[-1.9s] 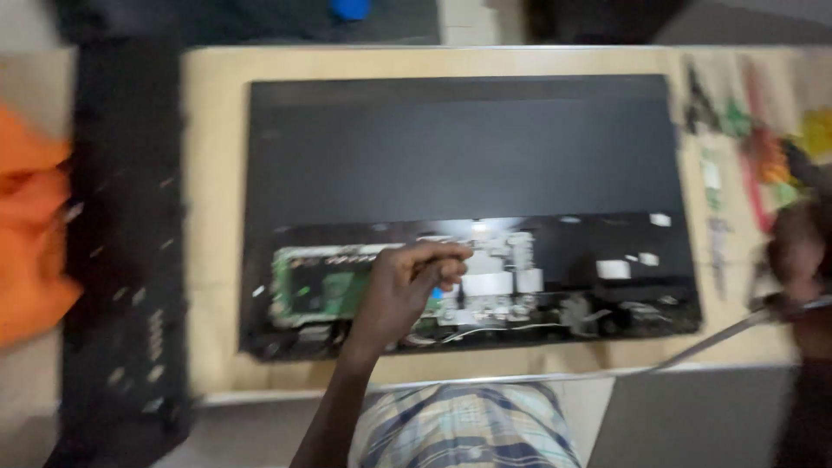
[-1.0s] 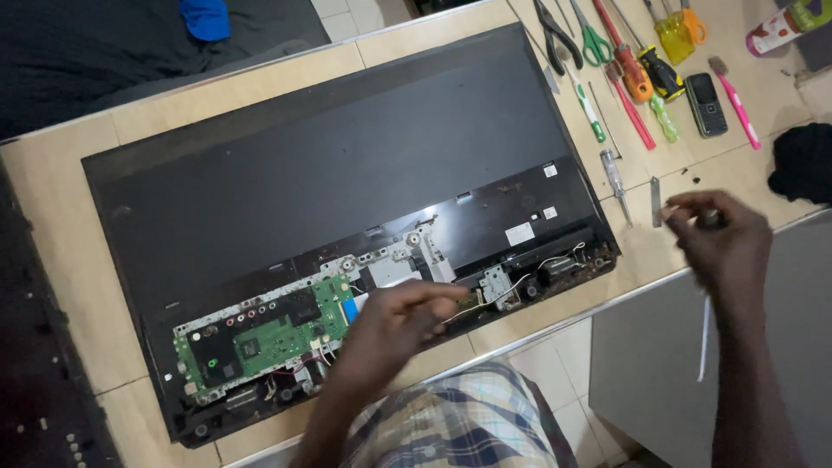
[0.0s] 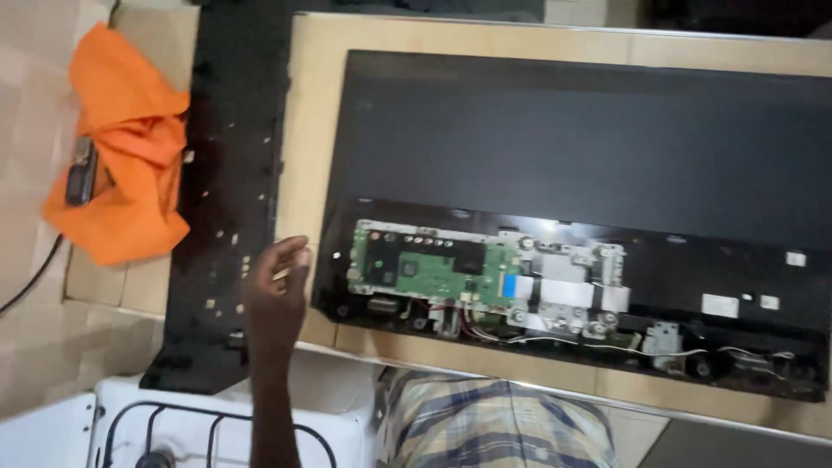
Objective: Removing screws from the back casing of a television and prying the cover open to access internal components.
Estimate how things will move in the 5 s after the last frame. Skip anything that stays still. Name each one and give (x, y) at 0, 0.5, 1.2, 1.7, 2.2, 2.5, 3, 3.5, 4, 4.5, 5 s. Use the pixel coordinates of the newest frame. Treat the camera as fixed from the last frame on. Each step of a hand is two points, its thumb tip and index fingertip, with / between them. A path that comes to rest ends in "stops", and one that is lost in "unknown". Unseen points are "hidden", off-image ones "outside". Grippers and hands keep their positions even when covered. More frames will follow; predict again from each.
black-handled screwdriver with silver end cap: hidden hidden (393, 198) (394, 195) (392, 197) (388, 196) (365, 205) (366, 220) (367, 188) (365, 202) (344, 222)
left hand: (305, 256)/(301, 239) (323, 292)/(316, 276) (332, 302)/(331, 283) (331, 300)/(333, 284) (332, 300)/(333, 284) (333, 299)/(333, 283) (328, 300)/(326, 280) (353, 245)/(366, 183) (387, 218)/(378, 203) (398, 226)/(404, 202) (390, 201)/(352, 206)

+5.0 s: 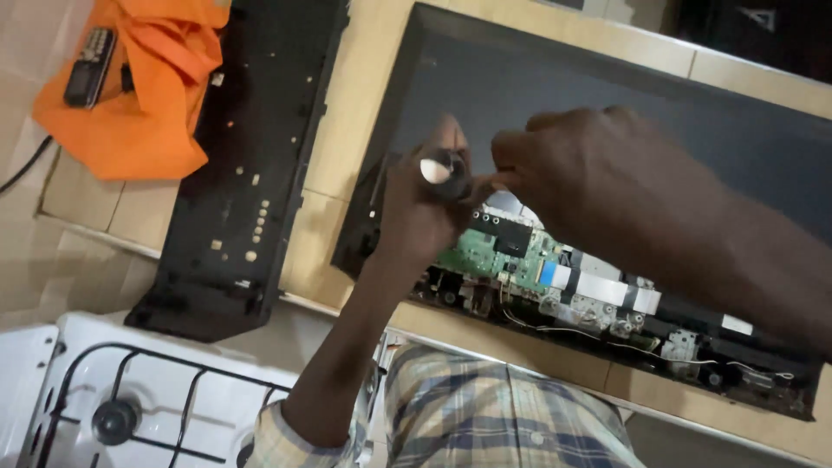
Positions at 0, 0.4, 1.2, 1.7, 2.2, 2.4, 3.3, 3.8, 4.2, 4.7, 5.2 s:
black-handled screwdriver with silver end cap: (446, 178) (496, 152) (520, 154) (522, 140) (521, 132) (505, 136) (500, 150) (518, 138) (518, 136) (506, 156) (509, 149)
left hand: (503, 164)/(459, 163) (512, 188)/(507, 136) (534, 188)/(508, 155) (494, 157)/(504, 123) (491, 164)/(492, 130) (503, 170)/(479, 131) (500, 176)/(496, 146) (534, 168)/(520, 129) (501, 162)/(519, 134) (514, 162)/(487, 137) (529, 179)/(476, 154)
right hand: (503, 185)/(520, 173) (483, 164)/(498, 130) (508, 157)/(542, 88) (539, 148)/(518, 134) (486, 163)/(507, 104) (505, 152)/(493, 111) (492, 168)/(489, 129) (493, 131)/(521, 112) (529, 145)/(505, 128) (499, 157)/(501, 140) (491, 186)/(528, 124)

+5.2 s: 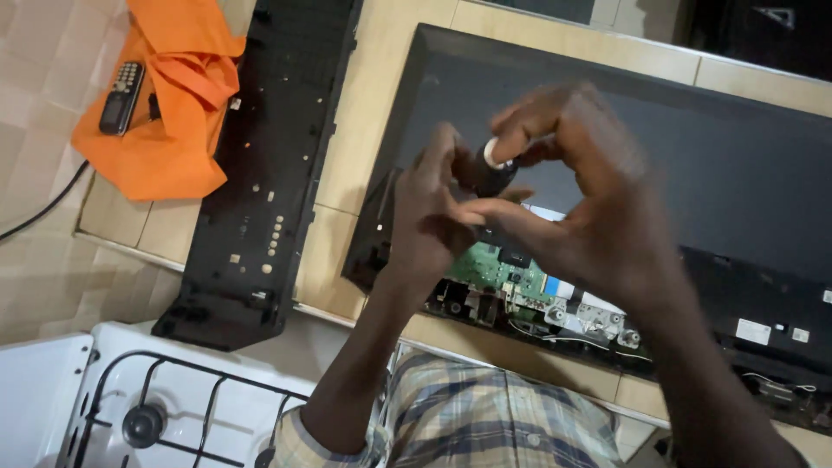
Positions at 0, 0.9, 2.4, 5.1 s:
black-handled screwdriver with silver end cap: (491, 172) (502, 166) (498, 176) outside
left hand: (517, 196)/(465, 175) (464, 217)/(495, 195) (498, 214)/(495, 187) (682, 298)/(665, 308)
right hand: (470, 208)/(500, 151) (500, 185)/(490, 147) (504, 194)/(497, 146) outside

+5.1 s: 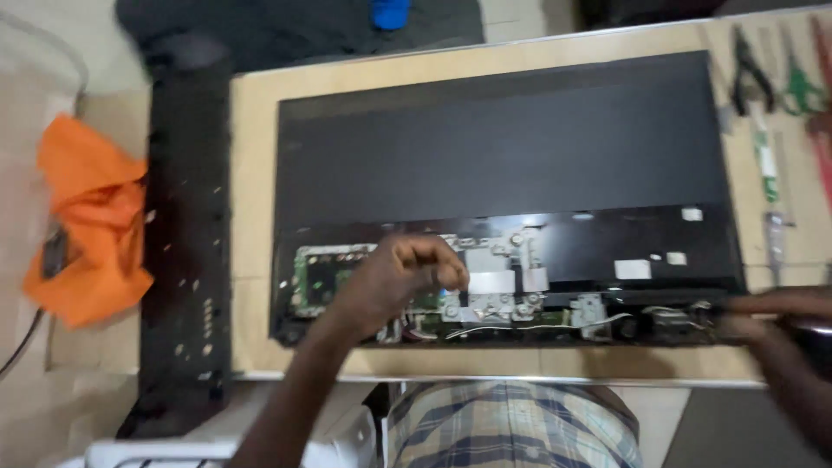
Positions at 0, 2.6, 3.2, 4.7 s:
black-handled screwdriver with silver end cap: (786, 328) (405, 310) (302, 305) (303, 304)
left hand: (460, 272)/(463, 283) (343, 340)/(326, 314) (368, 349)/(343, 305) (319, 319)/(334, 306)
right hand: (733, 320)/(733, 312) (409, 334)/(412, 277) (304, 322)/(311, 278) (289, 311)/(241, 329)

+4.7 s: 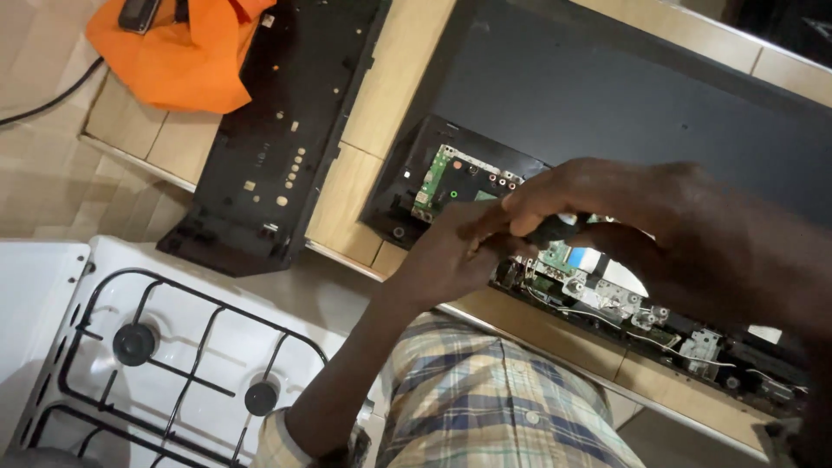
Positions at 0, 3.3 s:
left hand: (514, 250)/(534, 243) (455, 223)/(456, 188)

